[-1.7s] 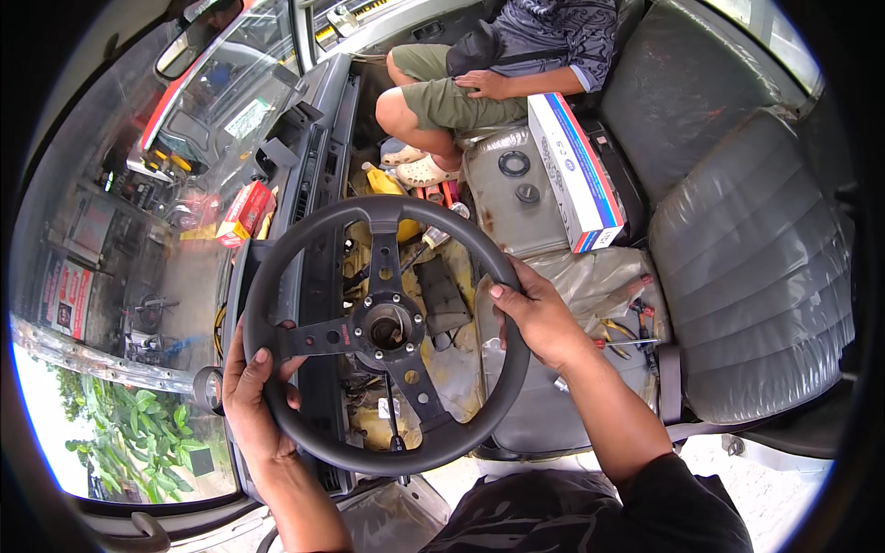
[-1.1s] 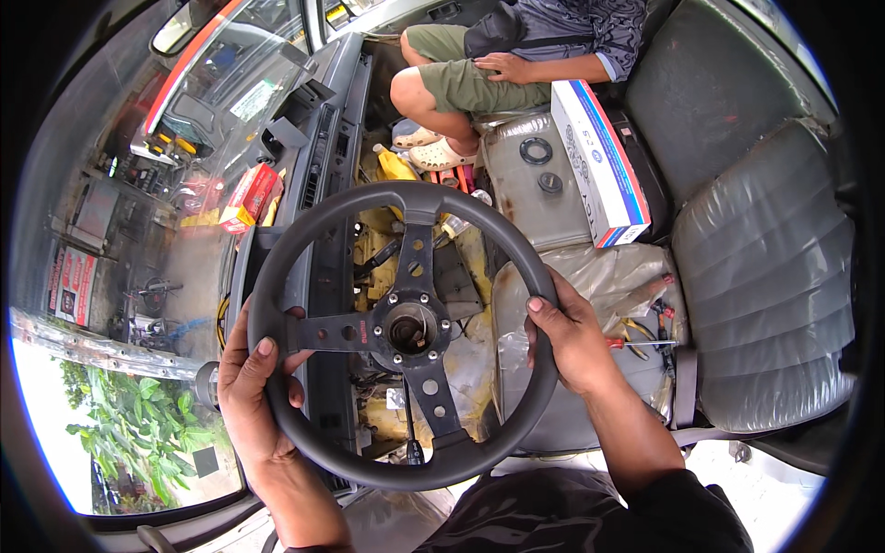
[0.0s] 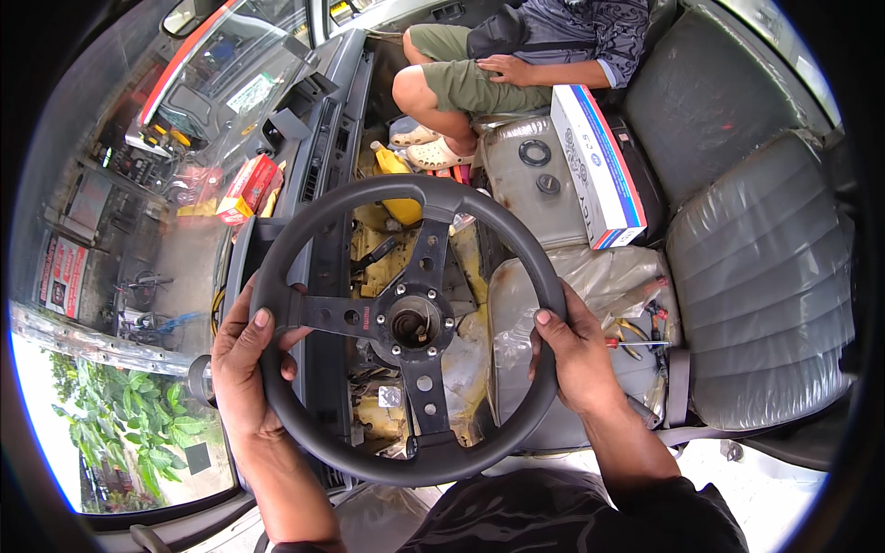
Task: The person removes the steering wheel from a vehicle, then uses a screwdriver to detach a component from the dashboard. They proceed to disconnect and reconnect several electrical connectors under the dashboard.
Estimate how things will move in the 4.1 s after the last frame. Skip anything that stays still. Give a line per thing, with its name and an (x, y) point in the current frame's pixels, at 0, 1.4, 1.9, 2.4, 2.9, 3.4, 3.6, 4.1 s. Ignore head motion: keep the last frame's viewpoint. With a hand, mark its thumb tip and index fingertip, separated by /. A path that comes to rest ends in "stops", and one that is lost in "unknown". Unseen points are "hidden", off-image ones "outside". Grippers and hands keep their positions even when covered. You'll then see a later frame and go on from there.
left hand: (265, 306)/(263, 273) (257, 297)/(278, 258) (253, 289)/(276, 250) (252, 295)/(275, 256) (259, 332)/(258, 281) (263, 327)/(261, 268) (265, 335)/(255, 271) (260, 328)/(252, 269)
right hand: (536, 310)/(540, 278) (537, 295)/(538, 261) (539, 303)/(548, 268) (537, 303)/(545, 267) (535, 269)/(528, 240) (504, 214)/(497, 204) (488, 221)/(488, 207) (481, 216)/(478, 213)

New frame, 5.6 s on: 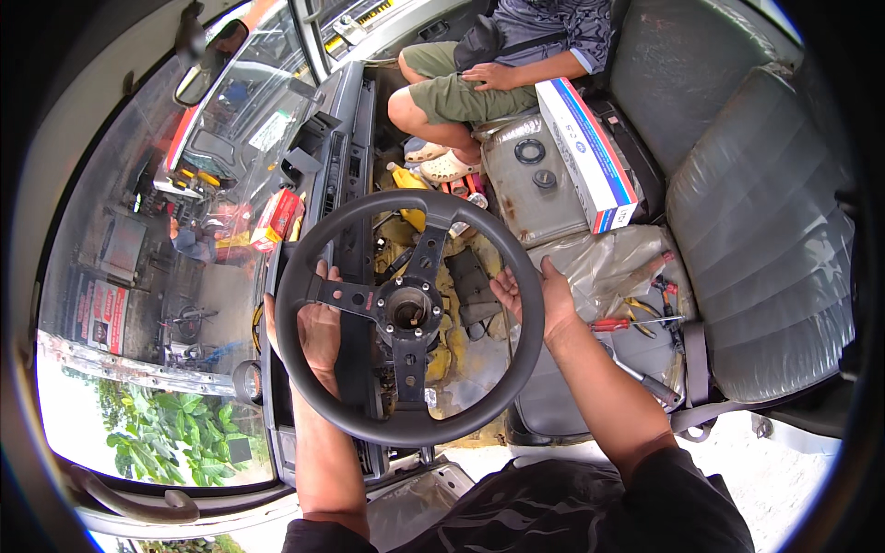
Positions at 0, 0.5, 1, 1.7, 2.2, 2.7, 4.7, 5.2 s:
left hand: (260, 292)/(304, 258) (277, 287)/(311, 248) (271, 280)/(304, 238) (269, 279)/(306, 236) (268, 286)/(300, 240) (270, 284)/(304, 242) (278, 418)/(304, 352) (340, 393)/(334, 380)
right hand: (547, 241)/(502, 243) (513, 248)/(499, 241) (524, 257)/(517, 248) (528, 256)/(518, 248) (518, 237)/(505, 232) (508, 240)/(506, 245) (444, 201)/(471, 230) (434, 193)/(458, 228)

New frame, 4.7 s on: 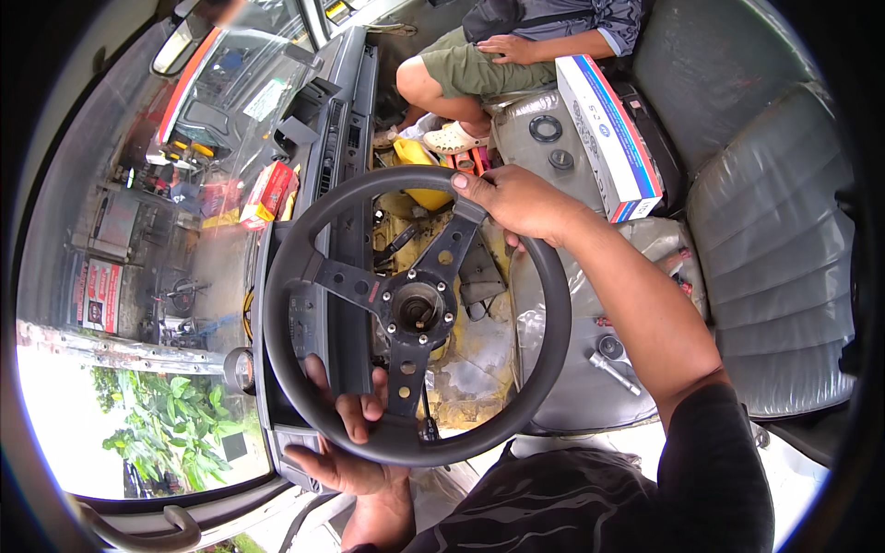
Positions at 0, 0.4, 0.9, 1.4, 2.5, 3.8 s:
black three-spoke steering wheel: (418, 312) (421, 295) (422, 301) (422, 298) (425, 293) (406, 310)
left hand: (272, 428)/(298, 352) (340, 398)/(332, 382) (337, 407)/(330, 387) (339, 406)/(329, 383) (345, 404)/(337, 383) (329, 379)/(341, 352)
right hand: (457, 176)/(485, 210) (447, 167)/(471, 207) (441, 169)/(475, 205) (441, 164)/(473, 207) (444, 159)/(471, 207) (467, 157)/(501, 201)

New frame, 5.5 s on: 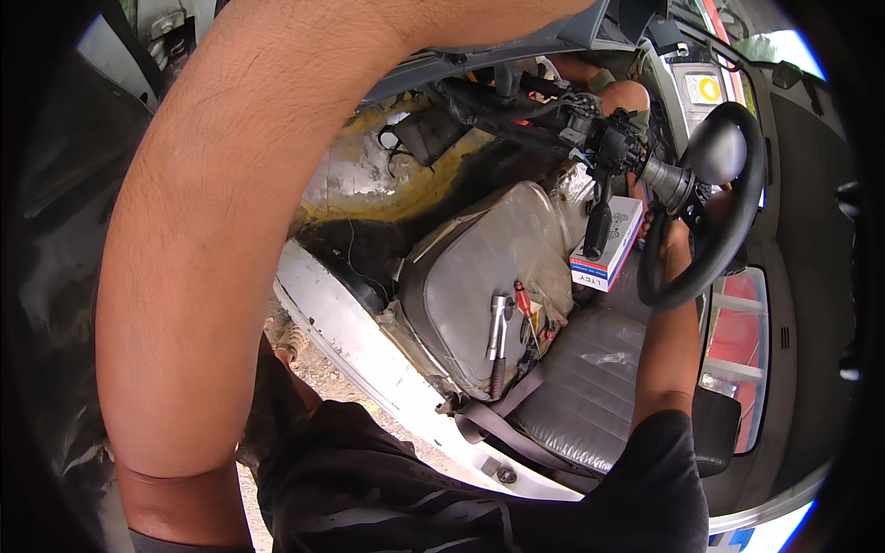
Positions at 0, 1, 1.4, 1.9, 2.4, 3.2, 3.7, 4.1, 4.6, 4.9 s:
black three-spoke steering wheel: (702, 205) (682, 193) stops
chrome socket wrench with dark handle: (498, 343) (504, 326) (566, 370) (579, 327) (546, 313) stops
right hand: (676, 207)/(657, 215) (487, 325)/(507, 314) (535, 352)/(558, 349) (564, 312)/(577, 305) (527, 307)/(542, 299) (477, 330)/(484, 321) (488, 318)/(494, 311) (486, 320)/(497, 311) (485, 315)/(497, 306) (480, 311)/(494, 301)

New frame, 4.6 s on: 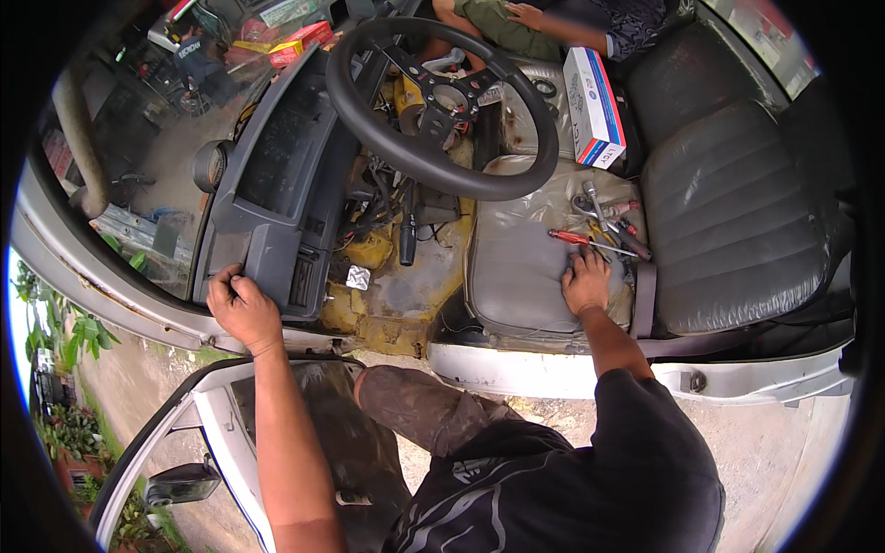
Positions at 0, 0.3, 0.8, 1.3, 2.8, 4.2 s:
left hand: (235, 278)/(236, 269) (244, 272)/(244, 262) (251, 279)/(251, 273) (231, 301)/(235, 293) (232, 316)/(235, 313) (216, 251)/(197, 250)
right hand: (570, 270)/(575, 253) (566, 271)/(573, 251) (585, 282)/(578, 271) (607, 292)/(599, 280) (469, 122)/(468, 124) (533, 70)/(530, 70)

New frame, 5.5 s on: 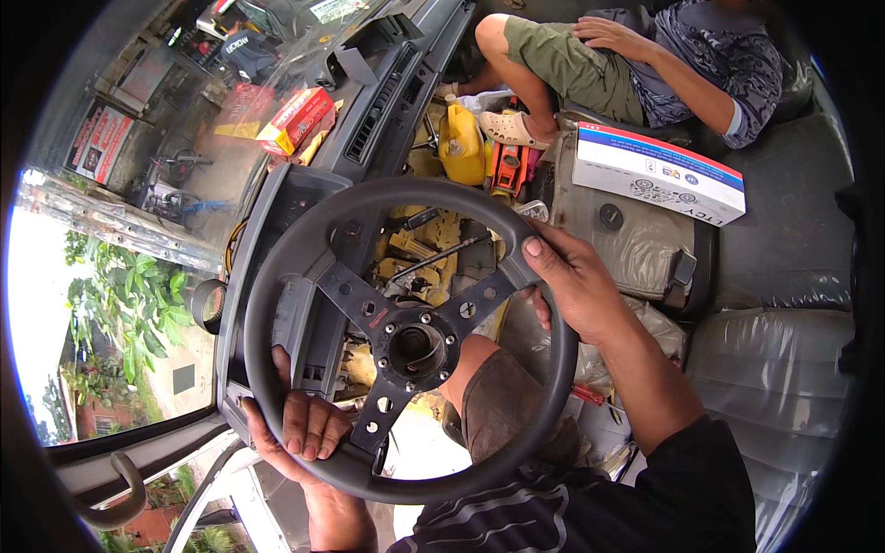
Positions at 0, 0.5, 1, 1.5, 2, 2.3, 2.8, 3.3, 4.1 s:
left hand: (241, 396)/(279, 339) (251, 417)/(284, 354) (254, 418)/(289, 357) (245, 401)/(286, 350) (241, 393)/(286, 347) (243, 417)/(285, 371) (248, 414)/(287, 367) (242, 417)/(282, 368) (243, 397)/(286, 350)
right hand: (530, 240)/(511, 231) (523, 228)/(507, 221) (522, 230)/(510, 227) (529, 231)/(514, 240) (538, 240)/(526, 254) (522, 219)/(511, 244) (515, 212)/(505, 238) (523, 220)/(514, 244) (533, 232)/(523, 245)

